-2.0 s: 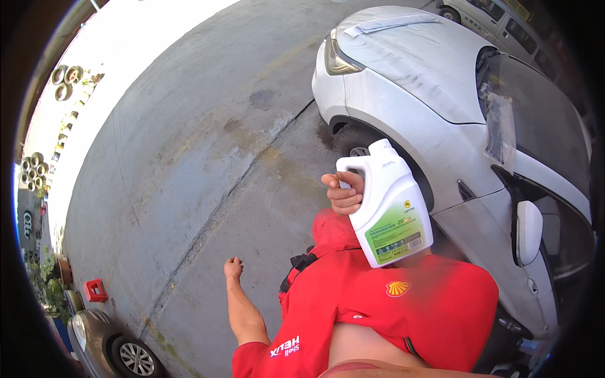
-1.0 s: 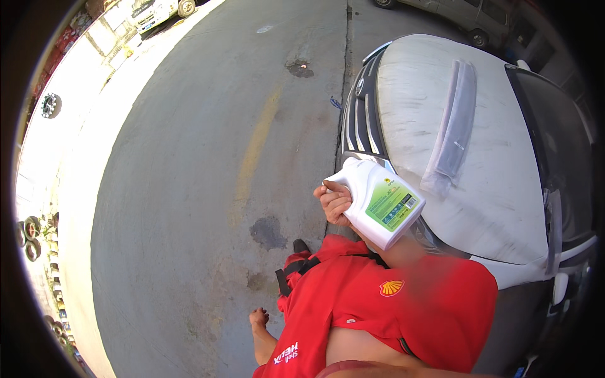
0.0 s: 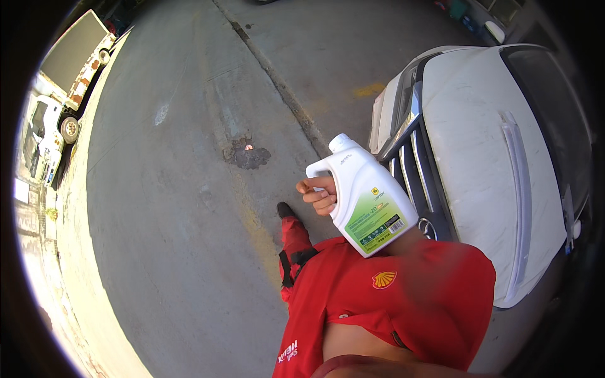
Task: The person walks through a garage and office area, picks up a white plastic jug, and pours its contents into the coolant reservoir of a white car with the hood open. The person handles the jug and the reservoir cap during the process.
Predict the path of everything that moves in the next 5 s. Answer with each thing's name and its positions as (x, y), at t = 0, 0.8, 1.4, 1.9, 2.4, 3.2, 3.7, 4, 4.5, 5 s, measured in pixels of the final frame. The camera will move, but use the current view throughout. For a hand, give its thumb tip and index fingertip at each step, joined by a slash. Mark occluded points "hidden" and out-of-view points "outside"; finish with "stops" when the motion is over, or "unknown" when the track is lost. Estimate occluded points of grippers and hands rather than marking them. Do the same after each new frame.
white plastic jug with green label: (366, 198) (271, 51) (228, 24) (209, 25) (213, 38) (207, 41) (200, 33) (200, 30) (199, 25) (192, 22)
white screw cap of the jug: (339, 143) (260, 28) (219, 19) (204, 21) (222, 24) hidden hidden hidden hidden hidden
left hand: (292, 321)/(294, 322) (210, 184)/(213, 187) (181, 137)/(184, 140) (172, 100)/(173, 104) (172, 110)/(174, 113) (166, 69)/(166, 72) (162, 62)/(163, 63) (160, 53)/(161, 54) (166, 43)/(167, 45) (166, 41)/(166, 42)
right hand: (305, 182)/(304, 194) (234, 51)/(232, 54) (211, 33)/(208, 34) (195, 32)/(193, 32) (218, 28)/(217, 31) (207, 38)/(208, 40) (198, 32)/(200, 33) (201, 33)/(200, 35) (196, 24)/(200, 25) (189, 22)/(191, 23)

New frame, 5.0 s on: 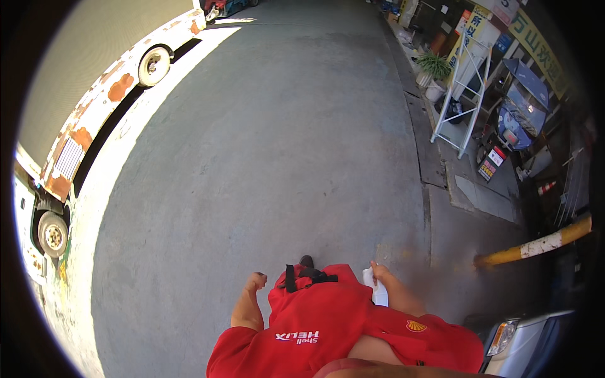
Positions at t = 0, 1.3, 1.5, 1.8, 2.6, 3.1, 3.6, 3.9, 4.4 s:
white plastic jug with green label: (375, 288) (357, 119) (357, 103) (357, 83) (346, 49) (340, 32) (339, 29) (342, 28) (331, 12)
white screw cap of the jug: hidden hidden hidden hidden hidden (337, 29) (333, 21) (330, 17) (327, 11)
left hand: (264, 277)/(264, 282) (284, 110)/(284, 113) (287, 90)/(287, 94) (293, 83)/(294, 87) (296, 45)/(296, 48) (301, 41)/(301, 43) (300, 31)/(301, 32) (297, 17)/(297, 19) (301, 20)/(302, 21)
right hand: (370, 262)/(371, 275) (352, 111)/(354, 118) (356, 105)/(356, 112) (348, 74)/(353, 81) (344, 45)/(344, 50) (335, 28)/(340, 32) (336, 24)/(338, 29) (341, 26)/(339, 28) (327, 9)/(330, 12)

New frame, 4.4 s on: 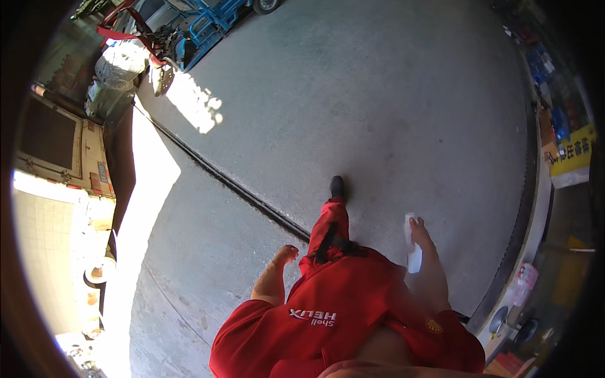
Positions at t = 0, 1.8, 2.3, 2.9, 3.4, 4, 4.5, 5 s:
white plastic jug with green label: (413, 249) hidden outside outside outside outside outside outside
white screw cap of the jug: (411, 217) hidden outside hidden hidden outside outside outside
left hand: (296, 250)/(297, 254) (322, 9)/(322, 13) (322, 2)/(323, 4) outside outside outside outside outside
right hand: (412, 218)/(421, 218) (392, 16)/(395, 17) outside outside outside outside outside outside

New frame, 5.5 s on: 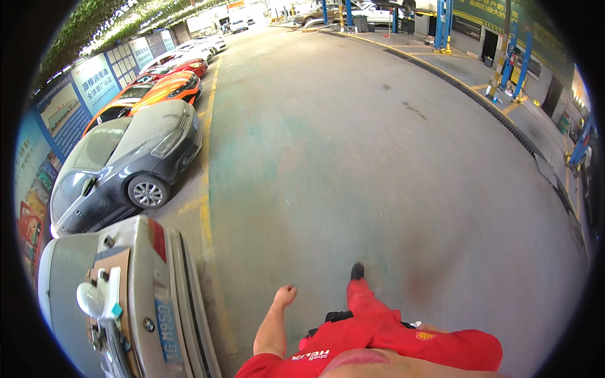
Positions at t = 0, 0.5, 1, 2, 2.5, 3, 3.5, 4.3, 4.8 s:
white plastic jug with green label: (415, 324) (407, 222) (399, 182) (366, 114) (366, 107) (351, 75) (356, 82) (337, 58) (338, 62)
white screw cap of the jug: (413, 278) (400, 200) (396, 176) (363, 106) (355, 85) (349, 70) (343, 64) (335, 56) hidden
left hand: (294, 290)/(294, 291) (312, 255)/(312, 260) (310, 156)/(310, 160) (310, 124)/(310, 127) (309, 104)/(308, 107) (311, 96)/(311, 99) (305, 74)/(305, 76) (305, 71)/(306, 73) (299, 59)/(299, 60)
right hand: (411, 330)/(414, 331) (403, 210)/(410, 207) (395, 180)/(398, 184) (363, 109)/(367, 112) (362, 107)/(364, 110) (349, 71)/(353, 73) (351, 83)/(354, 84) (334, 56)/(339, 58) (335, 63)/(336, 64)

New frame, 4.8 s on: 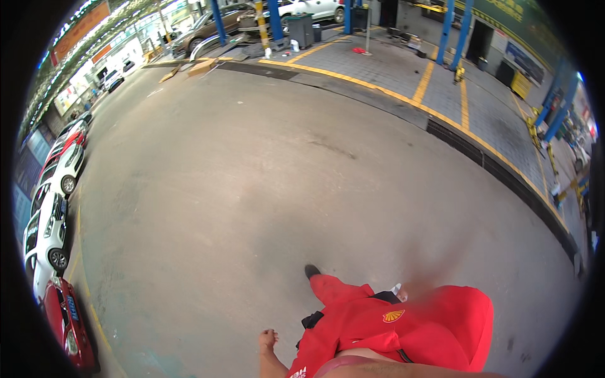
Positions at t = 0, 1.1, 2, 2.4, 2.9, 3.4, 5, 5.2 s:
white plastic jug with green label: (397, 291) (313, 184) (261, 108) (262, 102) (231, 69) (215, 51) (223, 33) (226, 30)
white screw cap of the jug: hidden hidden (257, 104) (240, 86) (225, 70) hidden (227, 32) (230, 28)
left hand: (271, 330)/(273, 331) (211, 192)/(213, 194) (208, 140)/(209, 142) (201, 116)/(202, 117) (208, 81)/(209, 84) (213, 50)/(212, 51) (223, 33)/(222, 34) (226, 30)/(226, 30)
right hand: (390, 299)/(394, 299) (308, 189)/(313, 192) (256, 107)/(259, 108) (255, 107)/(258, 108) (229, 69)/(231, 69) (216, 51)/(216, 51) (226, 32)/(228, 32) (228, 28)/(230, 29)

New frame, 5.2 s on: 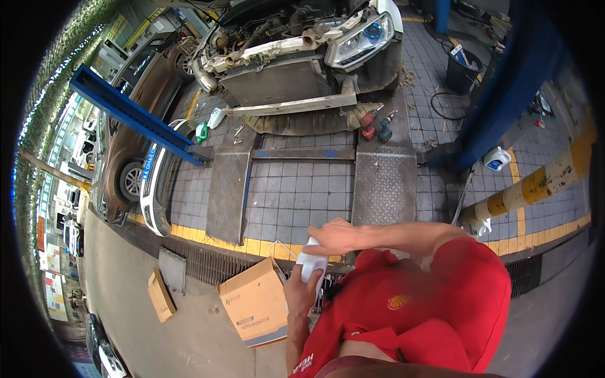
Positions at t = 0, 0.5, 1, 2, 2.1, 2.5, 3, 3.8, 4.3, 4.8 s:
white plastic jug with green label: (313, 267) (248, 205) (212, 147) (170, 102) (169, 97) (164, 97) (161, 87) (173, 58) (178, 46) (189, 41)
white screw cap of the jug: (314, 240) (241, 178) (216, 131) (182, 98) (179, 96) (172, 89) (167, 82) (178, 56) (180, 49) (185, 39)
left hand: (314, 271)/(308, 270) (239, 210)/(238, 212) (213, 150)/(212, 152) (165, 111)/(164, 112) (165, 105)/(165, 107) (162, 101)/(164, 99) (157, 88)/(161, 87) (167, 62)/(170, 59) (170, 48)/(177, 47) (178, 44)/(185, 42)
right hand: (311, 247)/(316, 237) (241, 187)/(253, 177) (209, 136)/(221, 130) (174, 94)/(178, 92) (174, 90)/(175, 88) (169, 91)/(174, 88) (163, 85)/(170, 81) (177, 57)/(181, 54) (181, 48)/(184, 46) (184, 43)/(190, 38)

